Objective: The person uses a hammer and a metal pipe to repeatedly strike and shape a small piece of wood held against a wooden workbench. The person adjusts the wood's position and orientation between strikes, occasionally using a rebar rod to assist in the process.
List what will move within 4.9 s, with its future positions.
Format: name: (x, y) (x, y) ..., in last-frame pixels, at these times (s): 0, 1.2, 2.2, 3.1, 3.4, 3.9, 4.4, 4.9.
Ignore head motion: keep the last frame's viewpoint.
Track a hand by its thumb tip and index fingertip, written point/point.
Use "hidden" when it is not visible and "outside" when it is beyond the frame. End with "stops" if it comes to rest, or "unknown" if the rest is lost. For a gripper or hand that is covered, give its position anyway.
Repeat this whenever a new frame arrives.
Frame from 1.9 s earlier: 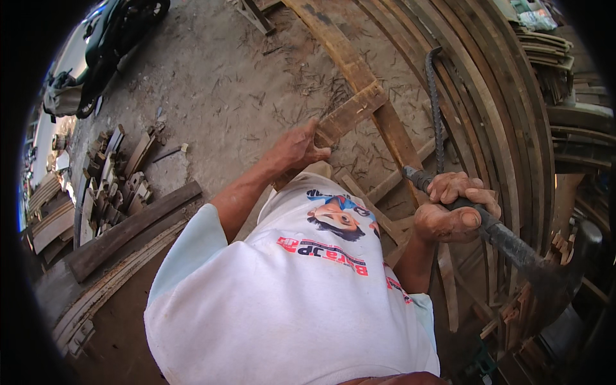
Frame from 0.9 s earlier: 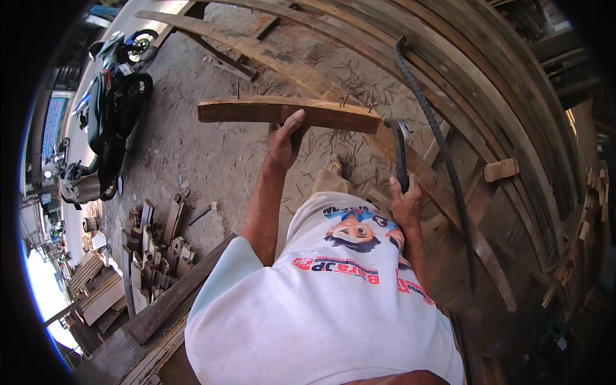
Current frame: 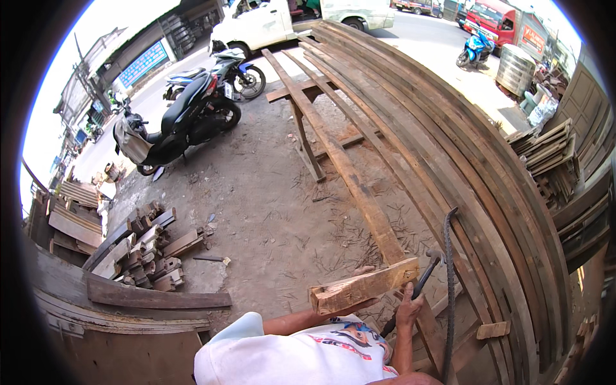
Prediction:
claw hammer with metal pipe handle: (422, 281) (405, 316) (397, 298) (449, 358) (398, 295) (437, 321) (394, 298) (416, 305)
short wooden beam with nails: (364, 287) (356, 284) (358, 276) (359, 279) (358, 277) (348, 281) stops
left hand: (371, 298)/(371, 270) (342, 286)/(336, 289) (341, 279)/(339, 278) (342, 279)/(338, 278) (341, 284)/(337, 282) (326, 283)/(324, 282) (326, 286)/(323, 285) (327, 287)/(324, 288)
right hand: (409, 284)/(408, 287) (390, 322)/(384, 330) (379, 317)/(377, 324) (452, 363)/(453, 335) (380, 316)/(379, 325) (410, 318)/(407, 321) (382, 312)/(384, 319) (390, 315)/(393, 317)

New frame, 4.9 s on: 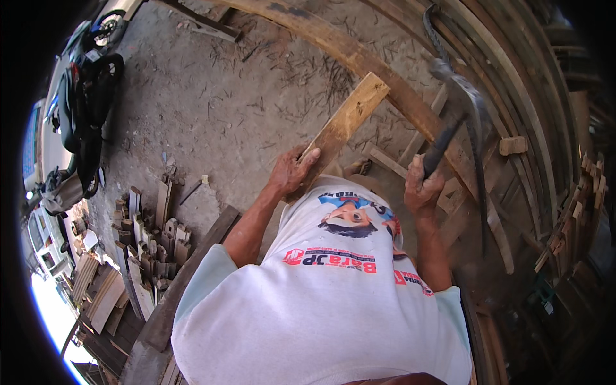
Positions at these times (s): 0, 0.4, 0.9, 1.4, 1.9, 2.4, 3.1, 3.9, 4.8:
claw hammer with metal pipe handle: (443, 141) (465, 111) (460, 120) (443, 112) (410, 110) (402, 133) (414, 154) (409, 153) (454, 132)
short wooden beam with nails: (337, 130) (318, 136) (332, 126) (335, 127) (334, 127) (333, 122) (320, 117) (339, 102) (361, 100)
left hand: (316, 151)/(312, 150) (301, 160)/(296, 158) (313, 150)/(308, 147) (318, 152)/(311, 150) (315, 149)/(308, 149) (316, 156)/(304, 140) (302, 147)/(298, 123) (319, 140)/(310, 113) (353, 131)/(340, 110)
right hand: (418, 164)/(418, 161) (440, 144)/(438, 153) (428, 152)/(426, 156) (416, 150)/(420, 151) (397, 140)/(401, 147) (396, 162)/(397, 167) (401, 170)/(402, 181) (402, 167)/(399, 167) (436, 140)/(438, 136)

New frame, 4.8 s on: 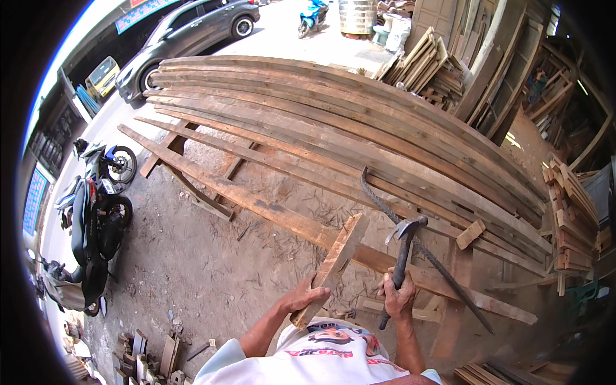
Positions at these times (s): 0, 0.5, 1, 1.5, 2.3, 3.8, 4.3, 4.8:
claw hammer with metal pipe handle: (400, 265) (414, 278) (387, 276) (391, 267) (374, 285) (369, 274) (417, 275) (369, 268)
short wooden beam with nails: (332, 268) (359, 269) (353, 263) (343, 267) (343, 262) (337, 259) stops
left hand: (329, 291)/(321, 278) (356, 293)/(344, 275) (348, 286)/(336, 266) (341, 287)/(324, 268) (335, 283)/(326, 268) (331, 278)/(319, 263) stops
right hand: (387, 277)/(390, 273) (401, 287)/(406, 287) (380, 283)/(387, 281) (379, 275)/(387, 273) (372, 293)/(380, 294) (364, 282)/(374, 281) (384, 270)/(383, 272) (363, 278)/(372, 279)

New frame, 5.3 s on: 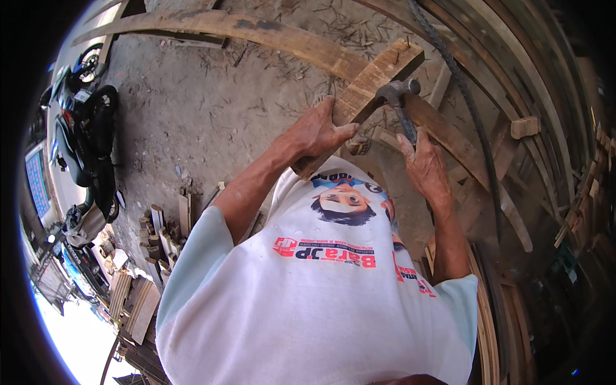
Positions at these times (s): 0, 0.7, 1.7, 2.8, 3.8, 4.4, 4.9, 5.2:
claw hammer with metal pipe handle: (405, 121) (430, 109) (423, 64) (421, 199) (467, 133) (422, 86) (429, 60) (429, 36)
short wooden beam with nails: (358, 101) (351, 99) (354, 106) (366, 109) (329, 79) (320, 74) (296, 14) outside
left hand: (356, 129)/(333, 110) (350, 125)/(337, 112) (345, 136)/(334, 118) (361, 135)/(348, 119) (309, 115)/(310, 80) (298, 105)/(297, 75) (265, 48)/(261, 21) outside
right hand: (400, 137)/(414, 138) (422, 118)/(426, 123) (459, 10)/(455, 24) (435, 232)/(427, 223) (459, 105)/(449, 117) (402, 81)/(410, 91) (414, 99)/(429, 83) (425, 71)/(423, 52)

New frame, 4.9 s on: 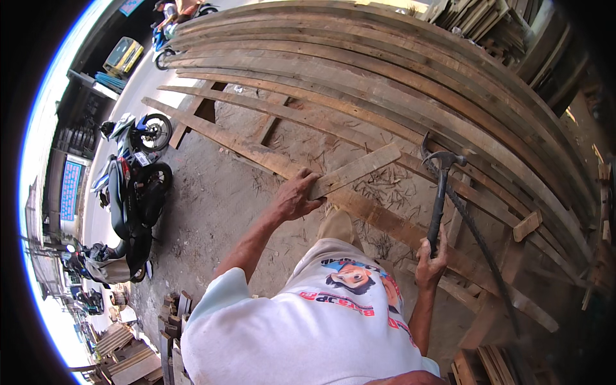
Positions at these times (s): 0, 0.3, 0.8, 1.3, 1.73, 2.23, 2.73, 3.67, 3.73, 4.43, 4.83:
claw hammer with metal pipe handle: (438, 207) (434, 194) (381, 152) (327, 36) (305, 18) (291, 21) (299, 12) (331, 33) (335, 34) (295, 83) (245, 117)
short wooden beam with nails: (345, 175) (334, 105) (336, 75) (335, 75) (334, 75) (330, 77) (323, 75) (329, 72) (329, 71) (303, 134) (280, 163)
left hand: (322, 201)/(319, 178) (317, 120)/(316, 103) (325, 79)/(324, 70) (329, 85)/(331, 70) (331, 84)/(330, 70) (328, 86)/(327, 73) (328, 79)/(326, 68) (331, 81)/(328, 60) (334, 84)/(328, 61) (300, 138)/(305, 121) (274, 169)/(279, 152)
right hand: (427, 241)/(439, 225) (431, 224)/(431, 208) (380, 152)/(396, 154) outside outside/(307, 1) outside/(295, 9) outside (344, 2)/(345, 10) (348, 3)/(348, 10) (315, 30)/(311, 53) (252, 102)/(267, 108)

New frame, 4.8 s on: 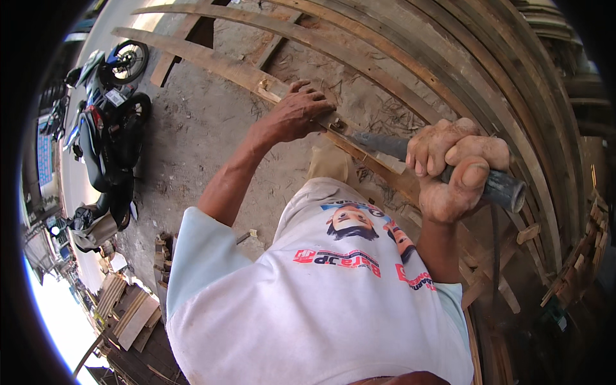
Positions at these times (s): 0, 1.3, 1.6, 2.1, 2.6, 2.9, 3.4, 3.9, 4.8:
claw hammer with metal pipe handle: (409, 152) (309, 141) (319, 153) (337, 146) (333, 136) (303, 163) (317, 152) (303, 139) (314, 137)
short wooden beam with nails: (333, 125) (349, 143) stops
small flat wooden block: (527, 234) (527, 234) (532, 225) (537, 234) (378, 97) (313, 131) (322, 112) (311, 99) (311, 104)
left hand: (322, 130)/(332, 110) (345, 143)/(345, 113) (317, 137)/(296, 105) (249, 162)/(321, 88) (290, 131)/(314, 86) (273, 122)/(294, 104) (286, 106)/(299, 101) (277, 103)/(288, 97) (280, 102)/(294, 109)
right hand: (474, 177)/(455, 155) (500, 178)/(499, 181) (525, 218)/(531, 230) (536, 227)/(533, 228) (410, 138)/(417, 101) (351, 159)/(345, 116) (420, 189)/(442, 164) (407, 207)/(420, 188) (422, 194)/(431, 175)

